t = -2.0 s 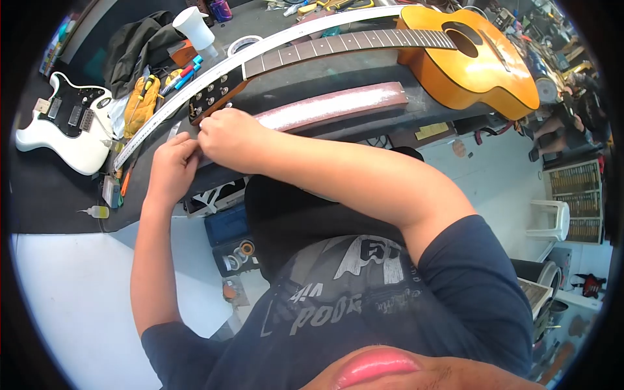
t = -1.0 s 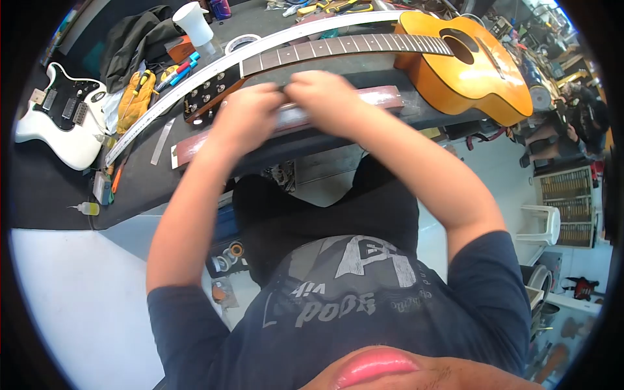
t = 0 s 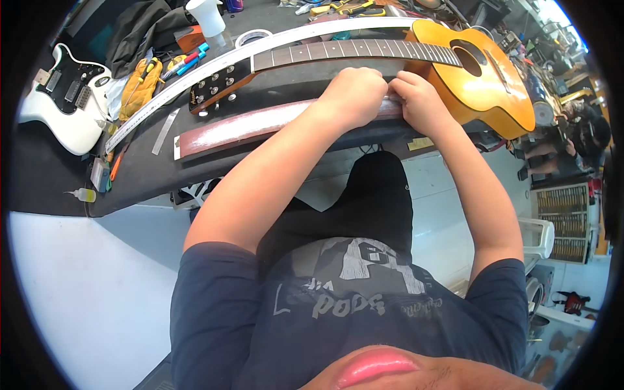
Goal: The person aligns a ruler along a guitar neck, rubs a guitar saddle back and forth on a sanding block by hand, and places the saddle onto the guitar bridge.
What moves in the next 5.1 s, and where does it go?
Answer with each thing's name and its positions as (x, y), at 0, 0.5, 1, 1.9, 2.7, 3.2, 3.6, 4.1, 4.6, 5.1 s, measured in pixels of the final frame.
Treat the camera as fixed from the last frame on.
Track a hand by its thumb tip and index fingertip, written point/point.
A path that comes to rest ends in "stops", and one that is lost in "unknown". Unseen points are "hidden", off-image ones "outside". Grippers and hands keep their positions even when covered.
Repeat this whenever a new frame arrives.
small cream guitar saddle: (388, 97) (212, 125) (328, 100) (288, 110) (294, 110) (367, 99) (350, 108) (372, 133) (407, 147) (518, 83)
left hand: (367, 95)/(369, 96) (204, 130)/(208, 126) (310, 102)/(313, 102) (275, 118)/(275, 117) (282, 116)/(282, 115) (358, 103)/(353, 105) (334, 120)/(335, 113) (358, 154)/(363, 144) (386, 156)/(391, 131) (427, 161)/(441, 155)
right hand: (398, 99)/(392, 93) (232, 121)/(228, 118) (345, 101)/(340, 96) (306, 117)/(300, 109) (310, 114)/(306, 108) (384, 104)/(379, 99) (398, 92)/(402, 79) (398, 146)/(390, 116) (431, 153)/(430, 146) (515, 84)/(517, 80)

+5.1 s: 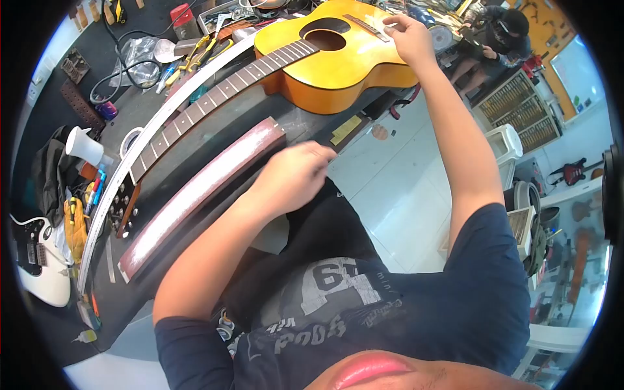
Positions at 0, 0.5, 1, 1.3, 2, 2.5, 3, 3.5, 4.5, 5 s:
small cream guitar saddle: (389, 26) (369, 26) (366, 24) (366, 23) (367, 27) (367, 27) (367, 27) (367, 27) hidden hidden
long metal ruler: (139, 145) (139, 145) (139, 145) (139, 145) (139, 145) (147, 108) (192, 79) (206, 88) (204, 94) (166, 85)
left hand: (321, 171)/(332, 157) (319, 195)/(318, 193) (311, 201)/(306, 201) (306, 204)/(303, 204) (184, 108)/(184, 93) (139, 122)/(148, 93) (182, 93)/(208, 56) (194, 104)/(222, 68) (198, 108)/(223, 71) (155, 103)/(173, 68)
right hand: (386, 29)/(386, 23) (374, 26)/(375, 21) (379, 27)/(373, 23) (386, 29)/(370, 23) (375, 34)/(374, 13) (391, 77)/(391, 61) (389, 103)/(389, 87) (362, 123)/(361, 103) (358, 114)/(366, 82) (368, 103)/(371, 79)

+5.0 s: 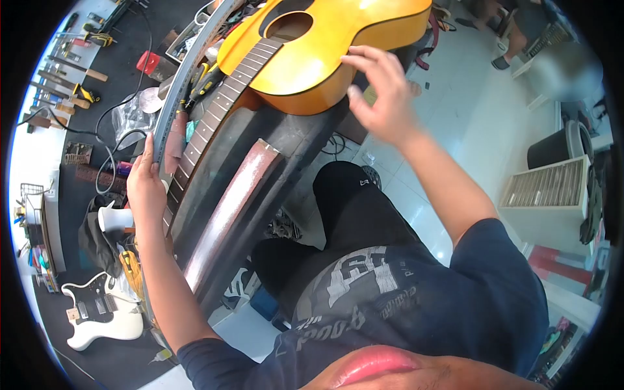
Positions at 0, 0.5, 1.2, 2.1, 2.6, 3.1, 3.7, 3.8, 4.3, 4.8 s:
small cream guitar saddle: hidden outside (237, 181) (187, 276) (210, 228) (232, 191) hidden hidden hidden hidden
long metal ruler: (159, 138) (169, 167) (161, 203) stops
left hand: (151, 167)/(150, 132) (160, 178)/(153, 152) (215, 223)/(209, 209) (191, 287)/(189, 281) (210, 242)/(210, 228) (234, 208)/(234, 201) (190, 281)/(188, 276) (205, 246)/(203, 244) (194, 277)/(193, 271) (235, 189)/(239, 182)
right hand: (356, 89)/(347, 60) outside (251, 176)/(243, 172) (199, 269)/(198, 269) (226, 222)/(218, 223) (248, 189)/(242, 188) (195, 272)/(194, 269) (211, 235)/(207, 234) (199, 265)/(197, 264) (252, 171)/(242, 174)

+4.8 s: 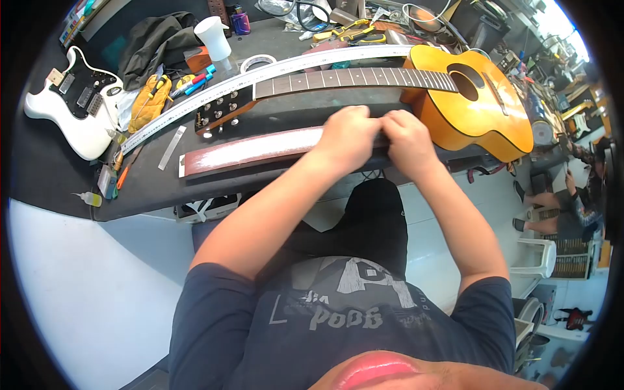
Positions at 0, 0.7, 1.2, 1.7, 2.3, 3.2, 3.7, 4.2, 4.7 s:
left hand: (366, 131)/(373, 130) (297, 137)/(301, 134) (226, 157)/(232, 151) (367, 128)/(371, 129) (228, 156)/(231, 153) (272, 145)/(276, 143) (235, 152)/(238, 150) (367, 129)/(371, 129) (201, 167)/(203, 163)
right hand: (389, 135)/(384, 129) (316, 136)/(314, 133) (248, 152)/(245, 149) (390, 131)/(383, 125) (247, 151)/(246, 148) (293, 142)/(293, 140) (258, 150)/(255, 144) (388, 131)/(384, 127) (221, 160)/(222, 156)

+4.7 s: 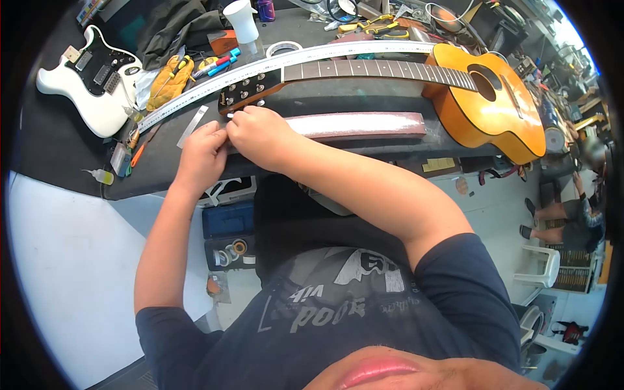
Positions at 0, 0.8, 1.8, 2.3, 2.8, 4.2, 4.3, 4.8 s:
left hand: (224, 146)/(227, 142) (221, 144)/(225, 141) (262, 133)/(266, 130) (310, 124)/(318, 121) (358, 123)/(364, 121) (225, 143)/(229, 139) (243, 139)/(248, 134) (340, 120)/(345, 119)
right hand: (245, 139)/(246, 136) (238, 138)/(238, 136) (281, 133)/(282, 130) (334, 124)/(330, 120) (380, 123)/(375, 119) (238, 142)/(238, 139) (259, 136)/(258, 132) (361, 123)/(356, 118)

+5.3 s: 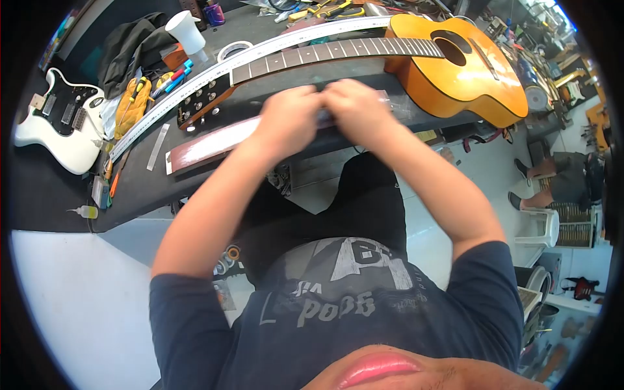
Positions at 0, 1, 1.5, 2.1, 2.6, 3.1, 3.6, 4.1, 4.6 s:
left hand: (311, 110)/(317, 108) (358, 102)/(361, 102) (211, 146)/(214, 142) (238, 132)/(246, 126) (337, 105)/(346, 101) (179, 162)/(182, 156) (345, 105)/(353, 102) (205, 143)/(208, 140) (277, 123)/(290, 115)
right hand: (333, 110)/(329, 106) (380, 103)/(376, 99) (227, 142)/(228, 138) (256, 129)/(255, 127) (363, 103)/(357, 99) (191, 157)/(191, 154) (373, 105)/(365, 99) (222, 141)/(222, 137) (306, 117)/(293, 112)

